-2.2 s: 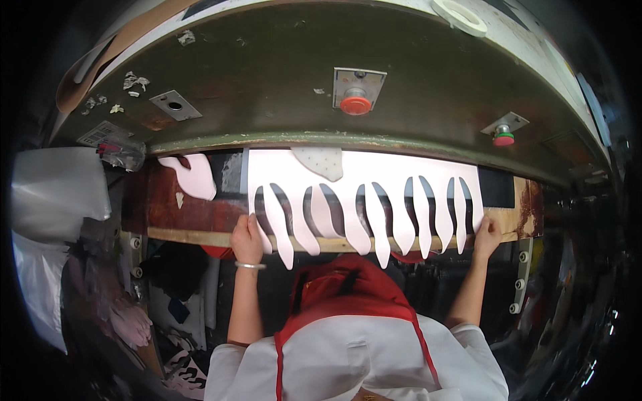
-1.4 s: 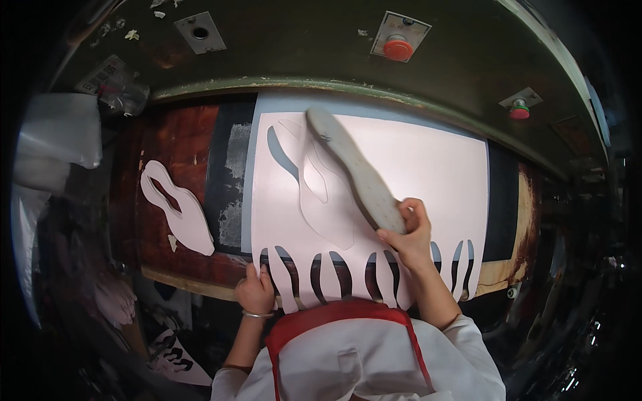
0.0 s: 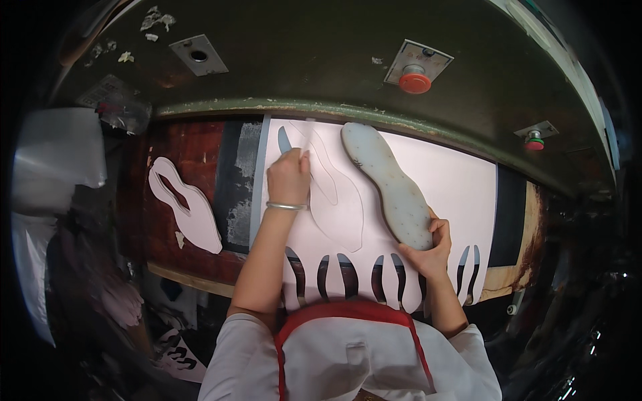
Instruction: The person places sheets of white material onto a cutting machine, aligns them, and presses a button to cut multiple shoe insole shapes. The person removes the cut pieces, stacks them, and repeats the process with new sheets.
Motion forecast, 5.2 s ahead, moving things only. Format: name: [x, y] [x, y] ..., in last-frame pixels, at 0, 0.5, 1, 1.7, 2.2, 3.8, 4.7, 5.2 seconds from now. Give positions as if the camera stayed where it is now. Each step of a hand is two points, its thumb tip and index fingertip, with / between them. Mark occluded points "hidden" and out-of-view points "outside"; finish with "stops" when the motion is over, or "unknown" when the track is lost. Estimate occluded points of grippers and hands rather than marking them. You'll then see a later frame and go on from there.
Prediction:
sole-shaped cutting die: [389, 185] [379, 182] [340, 199] [340, 199] [364, 170] hidden [456, 140] [424, 96]
pale pink sheet with cutouts: [373, 219] [373, 219] [391, 213] [394, 233] [389, 222] [407, 246] [391, 167] [386, 129]
sliding wooden cutting board with mats: [341, 221] [341, 221] [375, 247] [371, 258] [366, 227] [432, 247] [337, 182] [358, 148]
left hand: [309, 157]/[301, 152] [246, 218]/[235, 202] [256, 227]/[251, 234] [252, 252]/[251, 265] [260, 260]/[254, 267] [264, 261]/[247, 262] [261, 210]/[254, 219] [257, 207]/[253, 213]
right hand: [401, 245]/[430, 229] [395, 232]/[421, 200] [503, 130]/[548, 140] [508, 249]/[505, 251] [380, 225]/[403, 186] [510, 155]/[554, 156] [520, 198]/[524, 201] [448, 142]/[463, 103]

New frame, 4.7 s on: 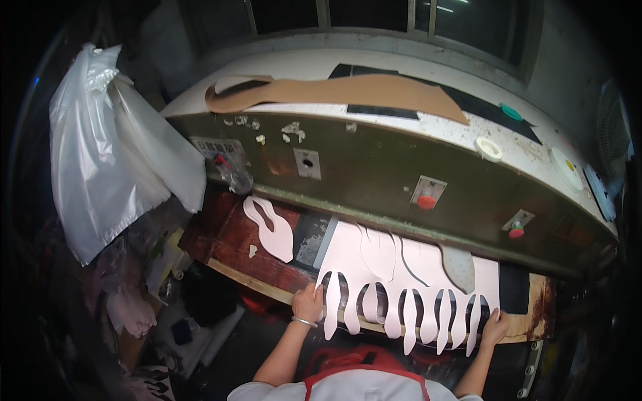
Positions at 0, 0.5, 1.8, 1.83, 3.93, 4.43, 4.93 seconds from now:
sole-shaped cutting die: [457, 265] [441, 233] [489, 269] [490, 269] [463, 248] [475, 248] [479, 258]
pale pink sheet with cutouts: [406, 279] [405, 256] [395, 254] [395, 254] [389, 251] [402, 256] [398, 268]
sliding wooden cutting board with mats: [371, 281] [390, 261] [419, 260] [419, 260] [419, 260] [414, 264] [425, 276]
left hand: [321, 284]/[315, 288] [318, 282]/[313, 285] [301, 284]/[298, 286] [301, 284]/[297, 285] [299, 274]/[297, 274] [308, 277]/[305, 278] [306, 274]/[301, 275]
right hand: [497, 309]/[502, 311] [444, 268]/[460, 243] [506, 299]/[483, 281] [506, 301]/[484, 283] [461, 283]/[486, 269] [475, 285]/[500, 274] [500, 299]/[507, 295]

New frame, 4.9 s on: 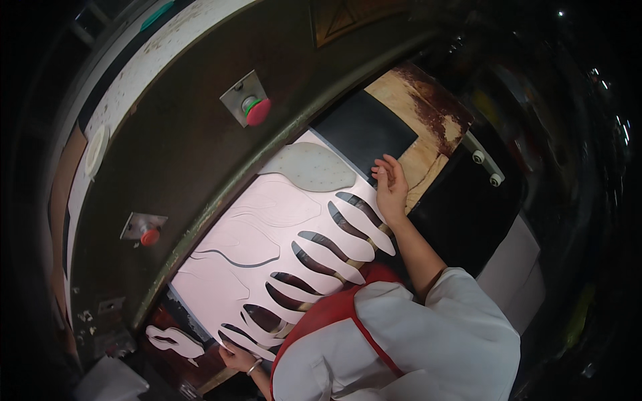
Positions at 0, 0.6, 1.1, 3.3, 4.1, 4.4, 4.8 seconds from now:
pale pink sheet with cutouts: [276, 246] [306, 293] [299, 264] [266, 281] [283, 246] [286, 246] [332, 301]
sliding wooden cutting board with mats: [306, 221] [342, 249] [324, 243] [348, 263] stops
left hand: [223, 340]/[225, 341] [224, 338]/[227, 342] [221, 335]/[221, 340] [207, 326]/[206, 326] [201, 319]/[197, 319] [199, 318]/[195, 319] [325, 363]/[321, 361]
right hand: [378, 167]/[382, 154] [295, 178]/[323, 127] [359, 177]/[369, 178] [478, 350]/[467, 364] [467, 380]/[451, 386] [463, 380]/[451, 387] [481, 373]/[488, 371]

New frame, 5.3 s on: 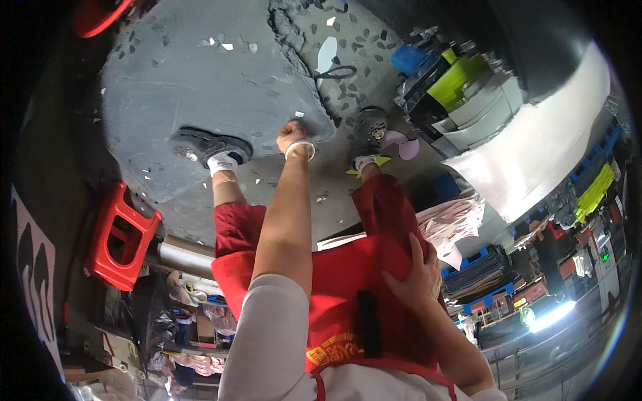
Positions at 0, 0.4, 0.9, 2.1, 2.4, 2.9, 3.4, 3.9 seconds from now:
right hand: [388, 274]/[415, 234] [394, 274]/[423, 238] [324, 255]/[351, 198] unknown

